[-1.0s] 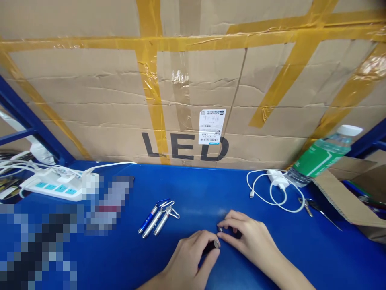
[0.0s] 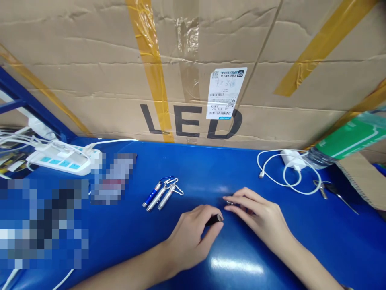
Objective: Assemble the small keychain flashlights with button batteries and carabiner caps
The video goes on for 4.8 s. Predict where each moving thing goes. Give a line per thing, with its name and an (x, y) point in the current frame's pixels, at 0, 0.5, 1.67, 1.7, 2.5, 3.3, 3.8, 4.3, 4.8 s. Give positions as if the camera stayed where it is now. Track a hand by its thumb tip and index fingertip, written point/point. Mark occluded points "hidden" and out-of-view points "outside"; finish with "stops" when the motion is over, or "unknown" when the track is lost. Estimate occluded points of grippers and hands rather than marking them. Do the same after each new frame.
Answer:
black flashlight body: (213, 220) (208, 214) (219, 223) (220, 223) hidden (215, 217) (219, 223) (220, 227) (215, 219)
flashlight end cap with metal ring: (220, 217) (217, 210) (225, 224) (226, 225) hidden (222, 217) (227, 223) (226, 226) (224, 218)
left hand: (217, 220)/(223, 223) (214, 212)/(219, 214) (224, 223)/(227, 226) (225, 223)/(227, 228) (218, 219)/(228, 213) (216, 215)/(225, 221) (215, 222)/(221, 231) (216, 222)/(222, 236) (216, 217)/(230, 213)
right hand: (228, 205)/(222, 200) (228, 207)/(225, 203) (227, 224)/(227, 238) (227, 224)/(228, 238) (218, 218)/(227, 240) (231, 216)/(223, 220) (222, 222)/(229, 226) (226, 224)/(226, 240) (219, 216)/(226, 243)

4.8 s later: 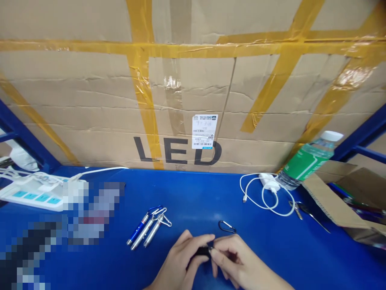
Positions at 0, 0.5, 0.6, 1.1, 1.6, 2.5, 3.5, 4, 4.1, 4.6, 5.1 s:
black flashlight body: (202, 251) (200, 244) (200, 244) (201, 246) (203, 251) (205, 252) (205, 251) (200, 245) (200, 245) (202, 246) (204, 248)
left hand: (203, 248)/(216, 243) (199, 244)/(210, 244) (199, 243)/(210, 244) (199, 246)/(209, 248) (197, 249)/(205, 257) (203, 246)/(209, 254) (202, 246)/(214, 242) (198, 246)/(207, 243) (199, 247)/(207, 245) (199, 248)/(208, 250) (197, 251)/(206, 260)
right hand: (204, 247)/(214, 280) (207, 249)/(207, 240) (208, 247)/(207, 241) (208, 245)/(209, 247) (206, 246)/(210, 252) (209, 246)/(220, 259) (206, 246)/(220, 258) (208, 246)/(204, 239) (208, 247)/(205, 241) (208, 246)/(207, 245) (208, 247)/(207, 247)

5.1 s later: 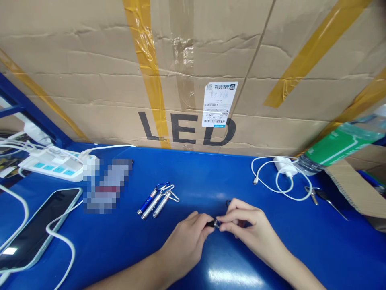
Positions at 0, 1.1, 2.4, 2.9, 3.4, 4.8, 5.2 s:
left hand: (204, 226)/(213, 234) (210, 227)/(218, 238) (204, 224)/(213, 228) (206, 223)/(214, 225) (209, 224)/(216, 227) (208, 227)/(216, 234) (210, 230)/(216, 235)
right hand: (217, 224)/(215, 224) (218, 231)/(221, 237) (218, 224)/(224, 234) (219, 222)/(222, 231) (218, 223)/(220, 229) (222, 227)/(217, 230) (214, 227)/(223, 237)

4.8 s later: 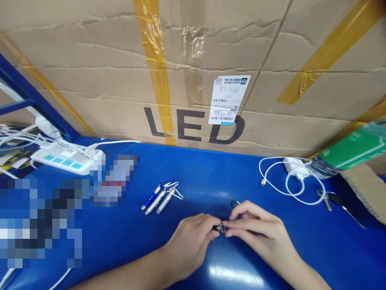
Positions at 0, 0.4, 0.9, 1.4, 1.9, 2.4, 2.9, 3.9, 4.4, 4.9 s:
black flashlight body: (216, 228) (216, 230) (213, 227) (215, 226) (213, 225) (213, 225) (203, 215) (199, 212) (200, 213) (200, 221)
black carabiner: (235, 204) (235, 204) (235, 204) (235, 204) (235, 204) (235, 204) (241, 207) (225, 210) (228, 203) (216, 219)
flashlight end cap with metal ring: (223, 228) (222, 231) (220, 227) (220, 225) (221, 225) (221, 225) (213, 210) (204, 204) (206, 206) (203, 210)
left hand: (212, 226)/(221, 235) (215, 229)/(221, 236) (215, 224)/(218, 230) (215, 221)/(214, 232) (215, 224)/(223, 223) (215, 226)/(225, 222) (212, 214)/(214, 213) (205, 206)/(207, 223) (206, 208)/(208, 224) (210, 215)/(204, 224)
right hand: (228, 228)/(222, 230) (219, 227)/(228, 238) (220, 225)/(228, 238) (221, 224)/(227, 234) (219, 226)/(228, 235) (217, 225)/(226, 231) (238, 210)/(236, 203) (229, 213)/(221, 207) (233, 204)/(227, 198) (219, 222)/(209, 210)

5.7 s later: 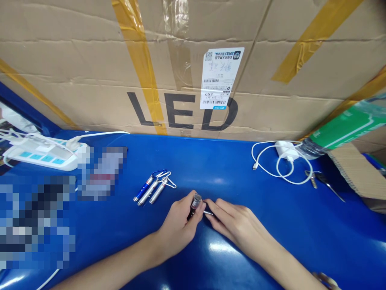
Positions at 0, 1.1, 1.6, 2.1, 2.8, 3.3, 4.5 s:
black flashlight body: (193, 209) (197, 207) (203, 213) (198, 210) hidden hidden (139, 227)
black carabiner: (209, 210) (219, 197) (219, 202) (215, 200) (204, 176) (204, 176) (203, 172)
flashlight end cap with metal ring: (197, 200) (200, 202) (211, 207) (207, 201) (196, 177) (196, 177) (198, 170)
left hand: (204, 202)/(196, 214) (202, 205)/(202, 218) (208, 212)/(208, 219) (204, 206)/(208, 209) (184, 192)/(186, 181) (179, 188)/(167, 169) (163, 208)/(174, 192)
right hand: (209, 214)/(203, 206) (221, 202)/(214, 197) (220, 205)/(213, 198) (218, 206)/(209, 197) (212, 207)/(204, 194) (214, 204)/(207, 194) (204, 208)/(201, 184)

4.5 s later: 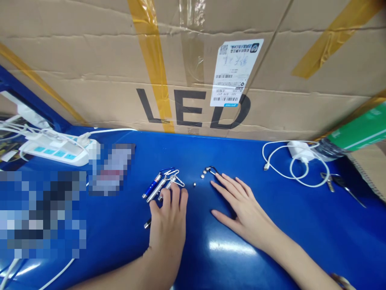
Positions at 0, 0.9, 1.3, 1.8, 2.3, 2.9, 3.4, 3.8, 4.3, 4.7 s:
black flashlight body: (148, 224) (197, 208) (202, 205) (198, 205) (201, 205) (203, 208) stops
black carabiner: (214, 172) (223, 193) (224, 195) (226, 211) (225, 206) (228, 206) (224, 208) (221, 208) (225, 203) (225, 204)
flashlight end cap with metal ring: (208, 169) (216, 190) (217, 190) (221, 203) (221, 202) (214, 201) (210, 201) (210, 202) (207, 201) hidden
left hand: (172, 206)/(183, 190) (202, 206)/(198, 200) (212, 208)/(205, 206) (214, 196)/(215, 201) (215, 198)/(218, 205) (218, 203)/(222, 201) (218, 202)/(217, 212) (217, 202)/(220, 210) (218, 202)/(215, 210) (212, 199)/(214, 214)
right hand: (214, 208)/(210, 183) (229, 195)/(225, 192) (229, 197)/(228, 199) (226, 211)/(224, 211) (228, 209)/(222, 211) (232, 206)/(223, 207) (232, 213)/(225, 213) (230, 212)/(220, 210) (236, 206)/(228, 207) (229, 211)/(220, 198)

